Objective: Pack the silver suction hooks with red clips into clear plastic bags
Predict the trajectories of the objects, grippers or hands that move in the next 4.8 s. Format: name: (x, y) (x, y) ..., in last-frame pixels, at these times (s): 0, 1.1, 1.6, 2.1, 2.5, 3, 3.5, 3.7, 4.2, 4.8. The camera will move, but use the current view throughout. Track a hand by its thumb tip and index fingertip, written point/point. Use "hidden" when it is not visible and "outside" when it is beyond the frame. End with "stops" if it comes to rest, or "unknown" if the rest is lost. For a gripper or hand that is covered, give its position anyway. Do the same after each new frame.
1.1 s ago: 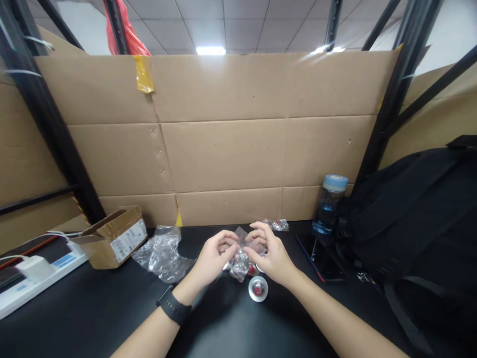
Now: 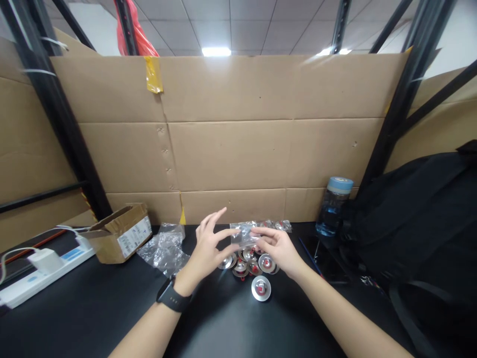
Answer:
clear plastic bag: (244, 235) (240, 240) (186, 232) (178, 259) stops
clear plastic bag: (266, 225) (266, 225) (266, 225) (266, 225) (255, 224) (239, 245) (241, 255) (247, 254) (260, 258) (265, 242)
left hand: (236, 244)/(239, 232) (235, 245)/(241, 245) (184, 235)/(186, 237) (199, 236)/(193, 245) (206, 237)/(205, 239) (244, 260)/(241, 237) (252, 260)/(250, 248) (247, 259)/(247, 244) (243, 263)/(248, 256) (244, 254)/(245, 246)
right hand: (254, 240)/(250, 230) (251, 245)/(247, 234) (252, 248)/(248, 234) (265, 234)/(261, 225) (259, 228)/(254, 226) (248, 236)/(246, 235) (248, 257)/(244, 246) (253, 253)/(249, 239) (261, 243)/(255, 245) (270, 229)/(259, 229)

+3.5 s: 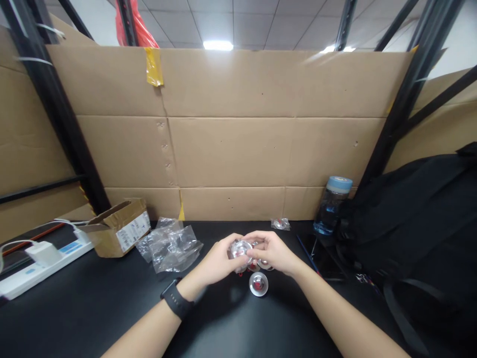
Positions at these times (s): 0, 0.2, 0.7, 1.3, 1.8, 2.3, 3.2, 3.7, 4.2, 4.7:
clear plastic bag: (241, 251) (246, 249) (257, 254) (262, 237) (243, 261) (240, 247) (179, 242) (179, 251) stops
clear plastic bag: (280, 224) (280, 224) (280, 224) (280, 224) (280, 224) (280, 224) (280, 224) (280, 224) (271, 223) (237, 255)
left hand: (250, 256)/(249, 245) (245, 255)/(246, 241) (241, 259)/(246, 252) (242, 250)/(243, 242) (242, 246)/(240, 226) (238, 242)/(236, 229) (180, 241)/(181, 237) (181, 232)/(185, 226) (193, 226)/(199, 222) (252, 265)/(257, 241)
right hand: (247, 253)/(242, 242) (251, 249)/(247, 236) (259, 240)/(254, 242) (268, 226)/(258, 226) (248, 246)/(245, 230) (245, 245)/(249, 242) (246, 247)/(245, 241) (267, 230)/(264, 220) (279, 229)/(272, 225) (246, 251)/(247, 250)

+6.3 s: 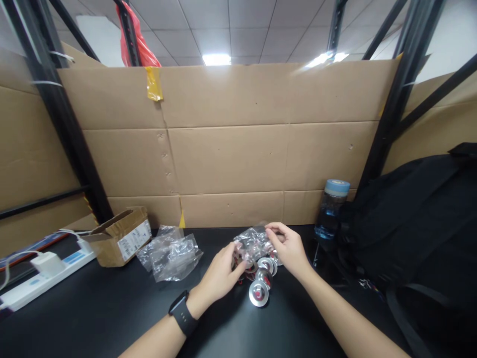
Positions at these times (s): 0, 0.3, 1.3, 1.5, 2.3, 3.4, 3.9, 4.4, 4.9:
clear plastic bag: (253, 245) (248, 248) (242, 263) (237, 258) (183, 253) (177, 258) stops
silver suction hook disc: hidden hidden hidden hidden (223, 264) (225, 263) (221, 261) (242, 261) (244, 259)
left hand: (246, 262)/(246, 248) (257, 279)/(245, 236) (240, 252)/(240, 250) (232, 245)/(234, 240) (181, 248)/(188, 234) (224, 269)/(229, 267) (214, 255)/(218, 261) (241, 258)/(251, 258) (243, 257)/(246, 259)
right hand: (267, 230)/(266, 230) (259, 238)/(265, 236) (251, 252)/(251, 252) (252, 248)/(251, 250) (271, 243)/(267, 238) (249, 269)/(244, 263) (252, 266)/(245, 264) (245, 272)/(243, 253) (245, 264)/(246, 245)

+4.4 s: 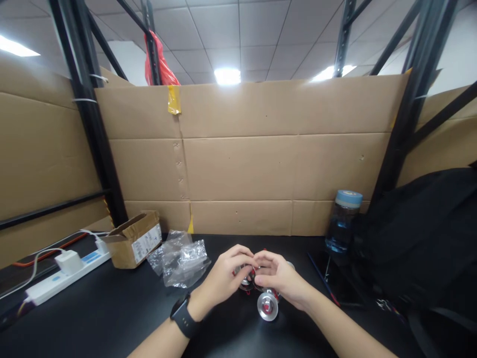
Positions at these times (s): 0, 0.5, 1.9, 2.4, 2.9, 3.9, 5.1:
silver suction hook disc: (250, 271) (253, 268) (261, 258) (262, 258) (287, 253) (287, 255) (290, 258)
silver suction hook disc: hidden hidden hidden hidden hidden (239, 267) (256, 264)
red clip: (254, 268) (256, 265) (246, 265) (245, 261) hidden hidden hidden
left hand: (250, 267)/(260, 268) (252, 267)/(254, 268) (243, 263)/(242, 269) (243, 257)/(242, 262) (244, 274)/(248, 268) (238, 259)/(242, 263) (251, 267)/(254, 264)
right hand: (255, 281)/(252, 262) (254, 274)/(255, 254) (257, 273)/(253, 251) (258, 269)/(256, 249) (286, 253)/(288, 250) (287, 253)/(282, 249) (253, 276)/(251, 255)

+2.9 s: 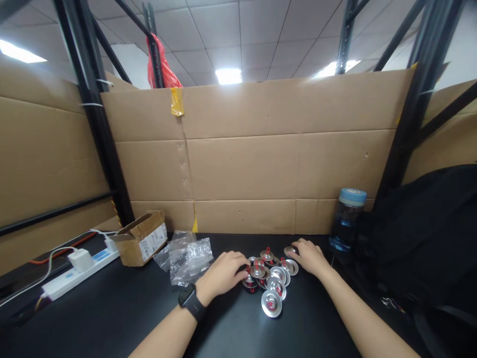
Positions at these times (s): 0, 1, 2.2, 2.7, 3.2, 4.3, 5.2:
silver suction hook disc: hidden (243, 264) (260, 262) (258, 262) (292, 250) (291, 257) hidden
silver suction hook disc: (271, 303) (271, 303) (271, 303) (271, 303) (271, 303) (268, 303) (260, 267)
red clip: hidden hidden (261, 261) (252, 261) (229, 257) stops
left hand: (248, 271)/(252, 265) (242, 257)/(246, 260) (255, 264)/(258, 262) (245, 266)/(251, 267) (223, 254)/(227, 257) (267, 309)/(270, 311) (256, 260)/(262, 266)
right hand: (290, 251)/(291, 249) (291, 251)/(285, 247) (257, 273)/(255, 253) (258, 277)/(254, 256) (289, 255)/(290, 247) (291, 257)/(289, 257) (267, 276)/(255, 259)

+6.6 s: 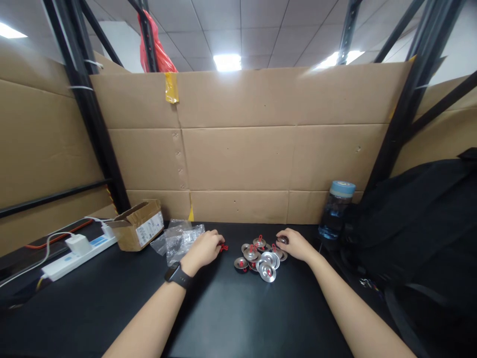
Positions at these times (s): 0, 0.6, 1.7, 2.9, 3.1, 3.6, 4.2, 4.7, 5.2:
silver suction hook disc: (241, 264) (241, 264) (245, 263) (245, 251) (247, 248) (249, 253) (273, 233) (281, 238) (283, 242)
red clip: hidden hidden hidden hidden (253, 247) (240, 246) (227, 245) (224, 247) (227, 249)
left hand: (218, 245)/(223, 244) (248, 277)/(258, 260) (247, 268)/(253, 261) (247, 240)/(250, 245) (250, 246)/(253, 245) (251, 244)/(253, 246) (228, 240)/(230, 244) (221, 250)/(223, 247) (221, 249)/(226, 250)
right hand: (278, 242)/(276, 238) (280, 243)/(276, 240) (280, 240)/(276, 240) (250, 255)/(244, 240) (251, 252)/(245, 238) (250, 262)/(242, 240) (269, 240)/(266, 226) (279, 244)/(275, 234) (281, 247)/(276, 241)

